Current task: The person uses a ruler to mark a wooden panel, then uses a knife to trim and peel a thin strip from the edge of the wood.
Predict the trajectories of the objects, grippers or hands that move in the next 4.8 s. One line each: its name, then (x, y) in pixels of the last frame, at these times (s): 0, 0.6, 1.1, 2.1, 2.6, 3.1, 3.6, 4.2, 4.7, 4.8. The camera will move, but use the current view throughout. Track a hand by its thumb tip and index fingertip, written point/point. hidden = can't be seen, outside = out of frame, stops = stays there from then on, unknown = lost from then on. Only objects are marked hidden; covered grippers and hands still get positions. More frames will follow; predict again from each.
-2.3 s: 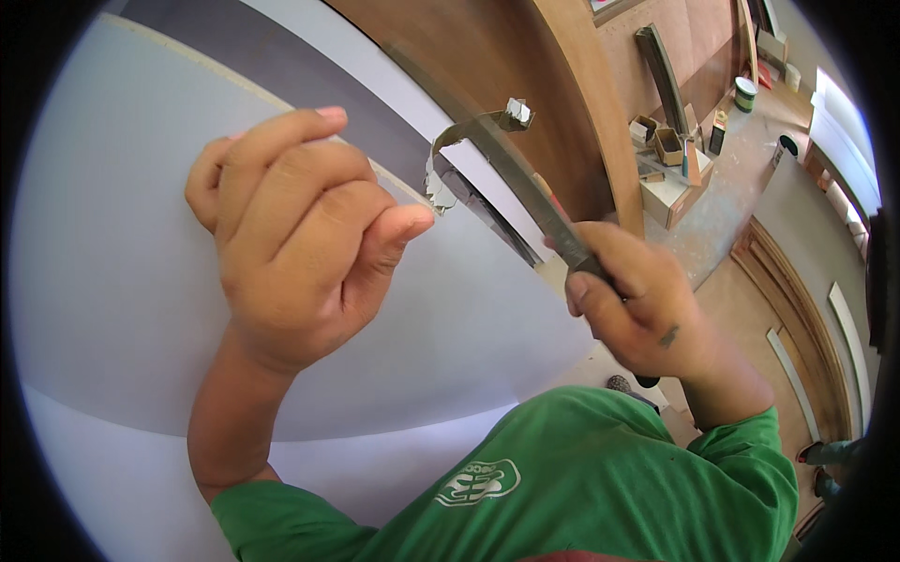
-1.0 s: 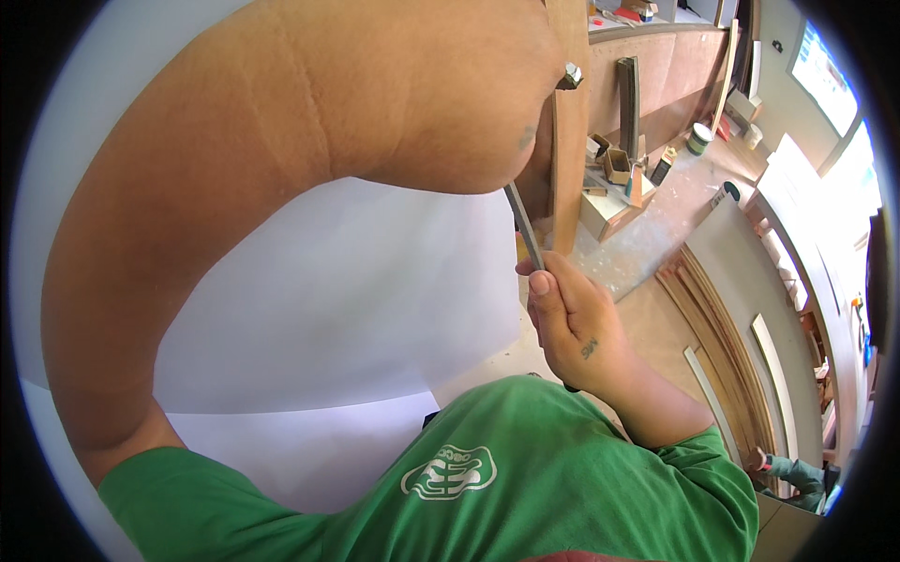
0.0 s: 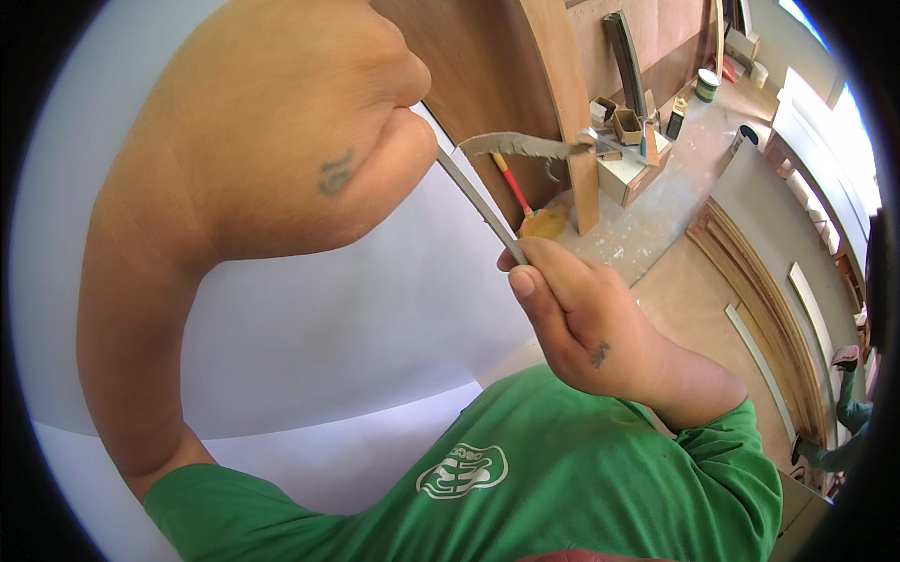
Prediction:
flat metal file with black handle: (492, 221) (495, 217) (478, 201) (485, 217) (491, 200) (462, 185) (457, 178) (476, 203) (506, 238) (498, 249)
thin curled laminate edge strip: (520, 143) (520, 147) (522, 161) (524, 150) (536, 133) (546, 136) (555, 141) (548, 150) (540, 164) (527, 175)
left hand: (381, 124)/(358, 123) (405, 130)/(336, 142) (431, 125)/(355, 139) (434, 162)/(371, 168) (451, 135)/(516, 44) (428, 106)/outside (452, 125)/(543, 7) (458, 109)/(543, 8) (424, 166)/(410, 151) (412, 172)/(395, 155)
right hand: (514, 272)/(532, 284) (502, 255)/(528, 272) (493, 233)/(514, 249) (494, 245)/(517, 258) (507, 242)/(523, 261) (478, 229)/(497, 237) (474, 218)/(499, 235) (500, 242)/(521, 264) (523, 284)/(545, 299) (524, 291)/(548, 304)

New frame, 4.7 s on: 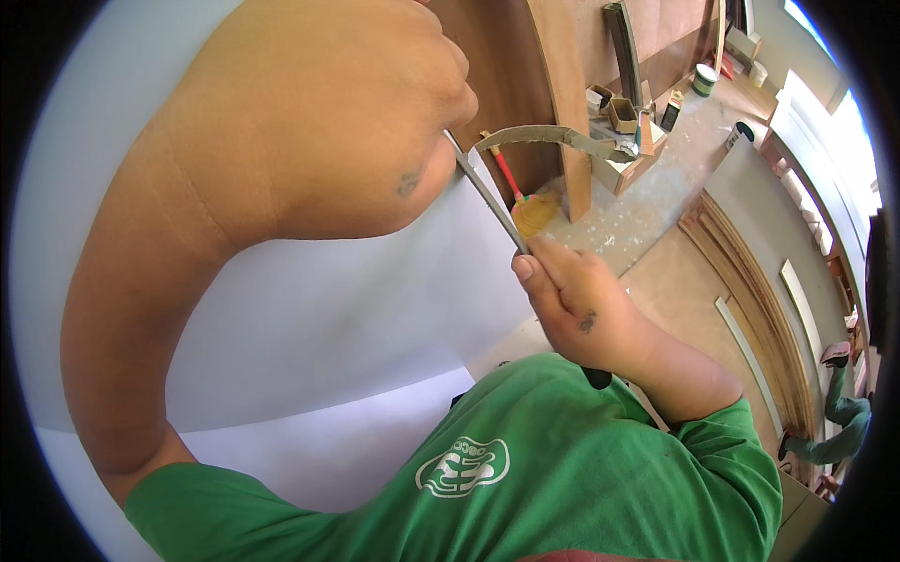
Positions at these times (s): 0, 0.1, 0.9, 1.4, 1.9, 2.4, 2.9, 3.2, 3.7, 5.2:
flat metal file with black handle: (501, 215) (491, 226) (488, 197) (489, 208) (477, 189) (504, 226) (494, 216) (480, 197) (450, 192) (525, 244)
thin curled laminate edge strip: (540, 133) (532, 140) (543, 154) (540, 145) (538, 134) (546, 150) (539, 133) (557, 146) (548, 140) (544, 162)
left hand: (413, 132)/(398, 117) (399, 138)/(382, 123) (423, 128)/(435, 104) (433, 133)/(457, 101) (421, 132)/(441, 104) (393, 91)/(486, 52) (373, 71)/(499, 26) (366, 44)/outside (361, 26)/outside (477, 147)/(494, 137)
right hand: (517, 266)/(540, 283) (518, 273)/(542, 288) (500, 234)/(521, 249) (498, 242)/(523, 257) (480, 207)/(503, 228) (536, 275)/(540, 295) (521, 262)/(541, 287) (503, 243)/(519, 264) (492, 238)/(511, 263) (552, 298)/(550, 309)

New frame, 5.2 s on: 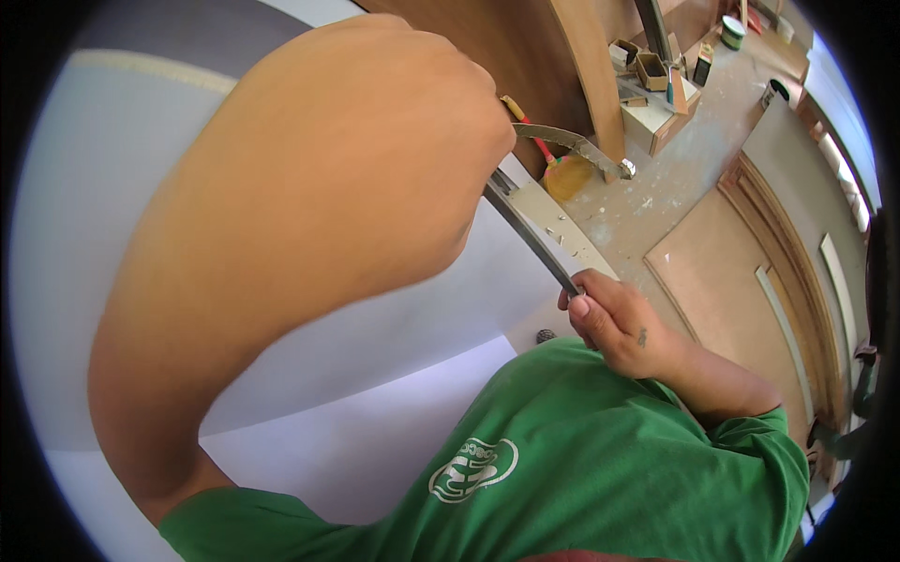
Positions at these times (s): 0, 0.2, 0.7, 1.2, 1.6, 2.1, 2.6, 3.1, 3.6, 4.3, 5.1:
flat metal file with black handle: (536, 244) (539, 251) (534, 269) (538, 269) (540, 262) (509, 225) (551, 277) (523, 242) (507, 221) (511, 207) (611, 157)
thin curled laminate edge strip: (565, 138) (589, 144) (622, 168) (627, 185) (617, 171) (550, 196) (556, 202) (562, 209) (557, 196) (537, 192) (502, 217)
left hand: (457, 141)/(479, 125) (429, 156)/(407, 161) (407, 198)/(386, 206) (427, 178)/(409, 185) (446, 166)/(429, 174) (425, 185)/(411, 193) (443, 182)/(429, 194) (445, 195)/(435, 185) (460, 190)/(446, 172) (535, 89)/(495, 75) (443, 137)/(422, 128)
right hand: (573, 298)/(573, 305) (568, 304)/(571, 310) (570, 308)/(565, 312) (574, 309)/(580, 317) (567, 300)/(578, 306) (525, 246)/(546, 258) (565, 305)/(577, 310) (533, 258)/(553, 268) (510, 225)/(535, 245) (512, 240)/(539, 256) (615, 185)/(604, 208)

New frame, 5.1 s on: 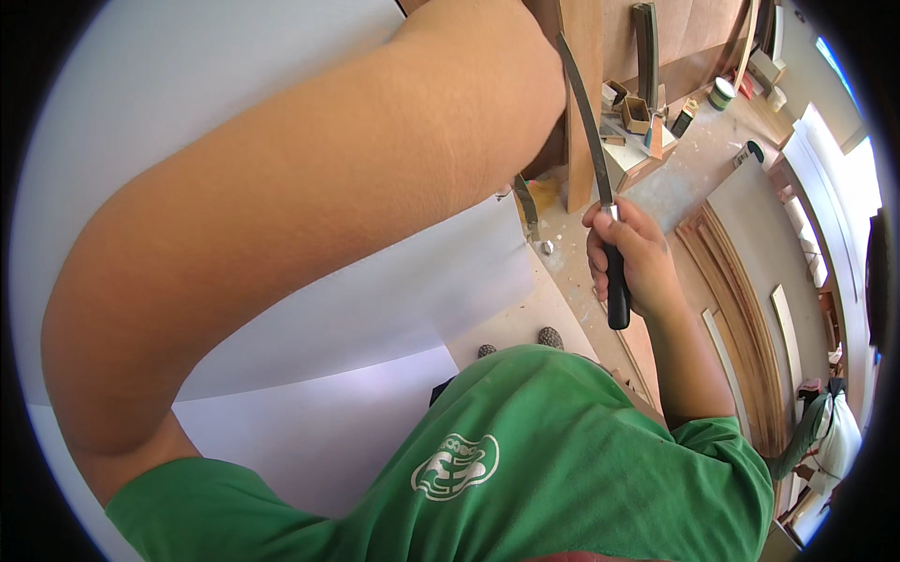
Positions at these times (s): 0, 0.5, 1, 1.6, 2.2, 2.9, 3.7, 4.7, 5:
flat metal file with black handle: (602, 178) (539, 266) (538, 269) (534, 257) (518, 226) (515, 236) (515, 233) (537, 279) (536, 268)
thin curled laminate edge strip: (529, 208) (534, 217) (538, 225) stops
left hand: (483, 124)/(462, 112) (458, 171)/(440, 177) (435, 178)/(435, 191) (427, 172)/(431, 182) (448, 163)/(440, 170) (532, 146)/(511, 141) (524, 153)/(507, 150) (441, 196)/(434, 201) (440, 193)/(426, 195)
right hand: (603, 203)/(587, 223) (554, 295)/(546, 316) (553, 307)/(562, 330) (543, 288)/(553, 304) (515, 242)/(529, 268) (525, 266)/(539, 290) (522, 263)/(532, 281) (541, 314)/(551, 311) (537, 304)/(550, 305)

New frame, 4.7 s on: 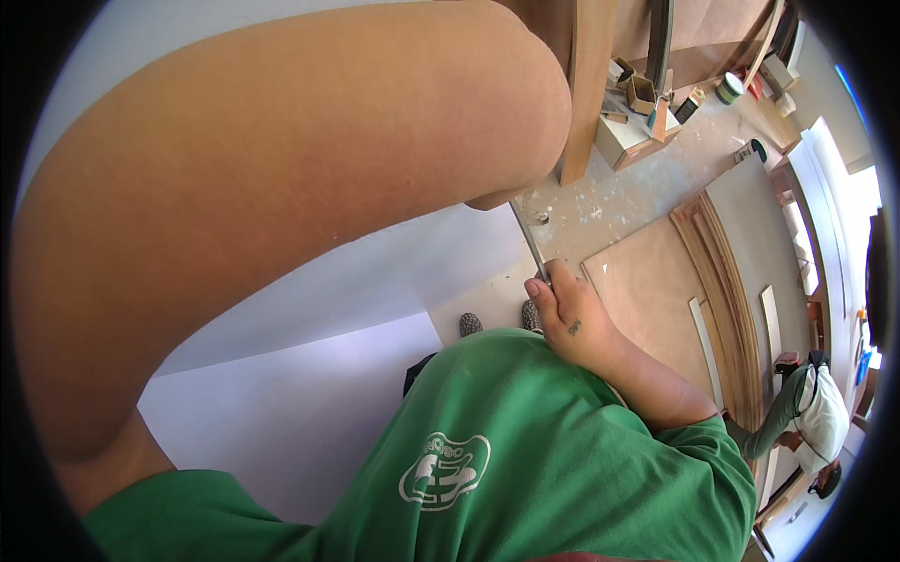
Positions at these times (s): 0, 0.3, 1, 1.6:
flat metal file with black handle: (532, 246) (530, 234) (513, 202) (532, 234)
left hand: (434, 145)/(426, 153) (433, 144)/(417, 147) (465, 136)/(435, 130) (489, 133)/(452, 129)
right hand: (532, 284)/(542, 282) (528, 273)/(541, 276) (495, 210)/(514, 221) (529, 271)/(542, 275)

